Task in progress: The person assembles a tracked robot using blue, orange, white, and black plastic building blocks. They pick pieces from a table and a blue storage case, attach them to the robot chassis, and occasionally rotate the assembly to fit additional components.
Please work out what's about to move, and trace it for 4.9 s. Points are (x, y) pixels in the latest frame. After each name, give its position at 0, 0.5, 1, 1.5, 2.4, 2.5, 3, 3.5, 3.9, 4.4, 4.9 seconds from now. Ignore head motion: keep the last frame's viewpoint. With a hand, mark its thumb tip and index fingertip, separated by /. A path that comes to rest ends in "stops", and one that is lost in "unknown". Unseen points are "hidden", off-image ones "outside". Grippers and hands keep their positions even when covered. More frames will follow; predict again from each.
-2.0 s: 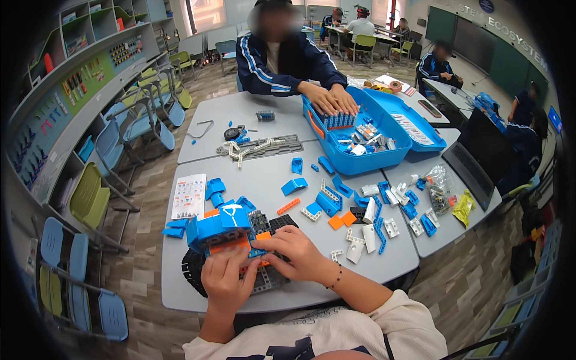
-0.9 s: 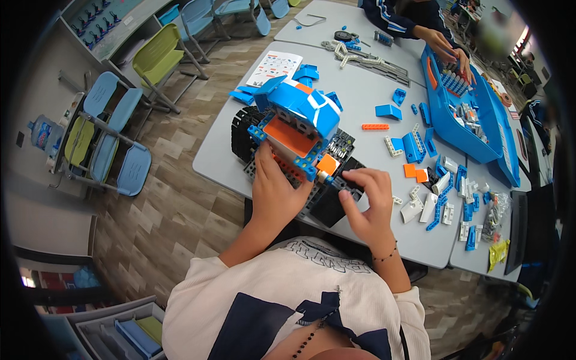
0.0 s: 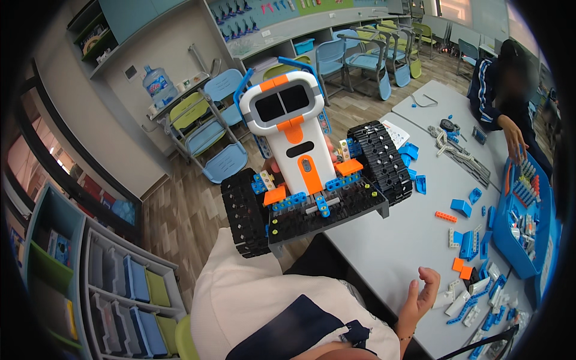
tracked building-block robot: (311, 166) (320, 172) (369, 192) (363, 212) (375, 209) (382, 210) stops
left hand: (271, 166)/(320, 122) (295, 184)/(328, 142) (373, 202)/(355, 157) (366, 219)/(345, 181) (363, 228)/(345, 189) (361, 234)/(349, 193) (357, 240)/(357, 205) stops
right hand: (414, 282)/(420, 272) (411, 282)/(417, 272) (411, 280)/(416, 271) (407, 278)/(412, 269) (396, 271)/(407, 257) (399, 270)/(414, 253) (385, 268)/(409, 257) (386, 267)/(399, 268) (386, 267)/(402, 262) stops

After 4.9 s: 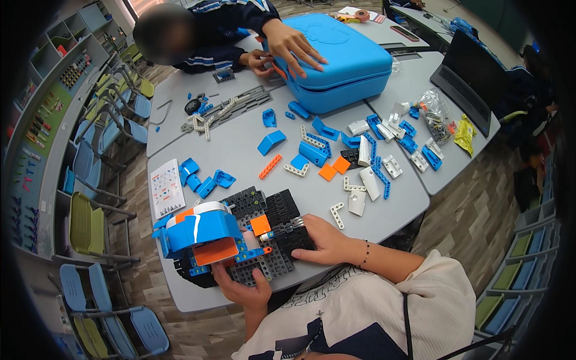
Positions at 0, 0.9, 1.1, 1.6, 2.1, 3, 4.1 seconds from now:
tracked building-block robot: (234, 237) (234, 238) (234, 238) (233, 238) (233, 239) (230, 228) (229, 225)
left hand: (252, 271)/(215, 263) (252, 270)/(214, 263) (252, 270)/(215, 263) (252, 270)/(215, 263) (252, 271)/(214, 263) (239, 264)/(205, 255) (248, 267)/(236, 256)
right hand: (292, 256)/(296, 233) (292, 255)/(297, 233) (292, 256)/(298, 234) (292, 256)/(294, 231) (291, 256)/(296, 233) (280, 252)/(278, 221) (268, 242)/(268, 222)

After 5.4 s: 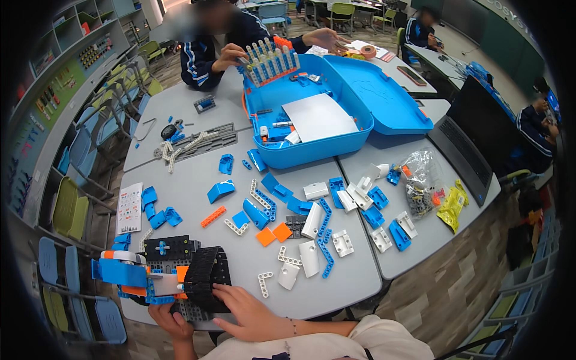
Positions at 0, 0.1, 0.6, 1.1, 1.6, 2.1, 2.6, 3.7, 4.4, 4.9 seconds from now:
left hand: (176, 312)/(168, 301) (176, 312)/(169, 301) (188, 309)/(178, 294) (196, 308)/(187, 295) (194, 309)/(187, 296) (195, 308)/(186, 294) (193, 308)/(185, 295) (191, 309)/(183, 295) (197, 306)/(188, 293) (197, 306)/(188, 294)
right hand: (217, 319)/(216, 291) (217, 319)/(216, 290) (224, 313)/(227, 284) (228, 309)/(227, 284) (228, 310)/(227, 284) (227, 310)/(227, 283) (226, 310)/(229, 282) (226, 311)/(229, 280) (210, 192)/(196, 170) (214, 190)/(214, 176)

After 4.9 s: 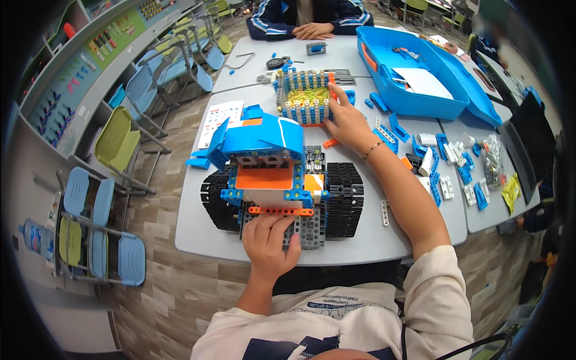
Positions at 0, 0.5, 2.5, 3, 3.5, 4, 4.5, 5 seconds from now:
white L-shaped beam: (384, 211) (384, 211) (384, 211) (384, 211) (384, 211) (384, 211) (396, 200) (342, 199)
left hand: (296, 236)/(291, 219) (299, 235)/(294, 218) (285, 238)/(277, 221) (285, 234)/(276, 216) (286, 235)/(280, 216) (286, 237)/(278, 218) (295, 236)/(291, 219) (288, 240)/(289, 226)
right hand: (327, 122)/(331, 108) (329, 120)/(330, 101) (372, 304)/(380, 300) (321, 336)/(317, 336) (380, 315)/(365, 317) (392, 231)/(393, 217) (401, 213)/(403, 203) (365, 196)/(362, 190)

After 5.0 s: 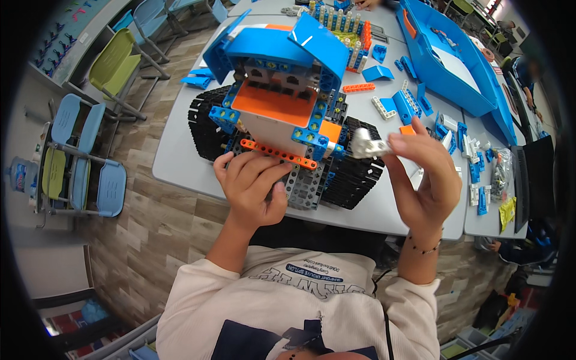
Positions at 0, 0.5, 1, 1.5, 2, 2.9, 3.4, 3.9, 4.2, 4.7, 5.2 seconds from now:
tracked building-block robot: (286, 121) (283, 122) (281, 125) (280, 146) (268, 151) (220, 186) (284, 148) (309, 129) (318, 141) (308, 137) (308, 137)
white L-shaped beam: (369, 146) (334, 135) (328, 135) (301, 162) (283, 170) (196, 238) (314, 166) (365, 134) (374, 146) (390, 124) (402, 109)
left hand: (282, 184)/(288, 167) (325, 167)/(305, 152) (319, 155)/(311, 145) (293, 183)/(284, 172) (277, 186)/(266, 178) (211, 243)/(187, 212) (301, 185)/(294, 176) (352, 171)/(339, 167) (355, 180)/(344, 174) (242, 161)/(238, 144) (244, 90)/(238, 78)
right hand: (388, 153)/(393, 143) (345, 135)/(339, 113) (336, 142)/(331, 122) (331, 110)/(322, 103) (335, 99)/(327, 95) (337, 167)/(329, 148) (349, 143)/(341, 125) (370, 143)/(363, 138) (369, 154)/(363, 140) (415, 127)/(411, 122) (402, 123)/(407, 106)

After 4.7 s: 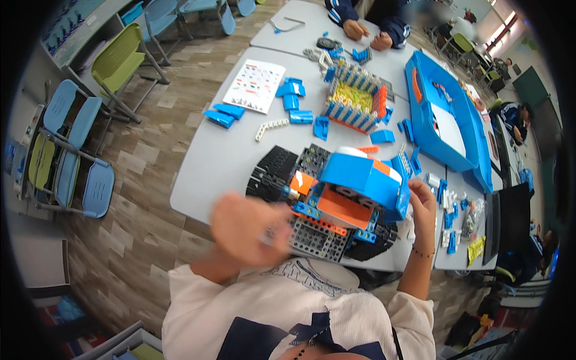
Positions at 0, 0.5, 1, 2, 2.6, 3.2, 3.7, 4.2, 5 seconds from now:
white L-shaped beam: (391, 196) (401, 179) (438, 180) (386, 183) (386, 183) hidden hidden hidden hidden
white bent beam: (269, 126) (266, 124) (267, 124) (257, 112) (268, 102) (284, 129) (288, 146) (290, 115) (297, 164)
white bent beam: (405, 159) (405, 159) (405, 159) (405, 159) (402, 147) (412, 138) (427, 194) (440, 202) (376, 218)
left hand: (283, 222)/(283, 209) (262, 130)/(256, 117) (261, 130)/(257, 125) (255, 121)/(256, 106) (259, 111)/(265, 95) (277, 116)/(291, 108) (281, 133)/(285, 130) (269, 134)/(281, 125) (285, 170)/(297, 160)
right hand: (406, 188)/(403, 183) (396, 184)/(403, 171) (417, 180)/(423, 180) (411, 179)/(413, 173) (400, 153)/(405, 151) (409, 147)/(413, 148) (431, 194)/(424, 183) (444, 203)/(438, 193) (370, 221)/(372, 206)

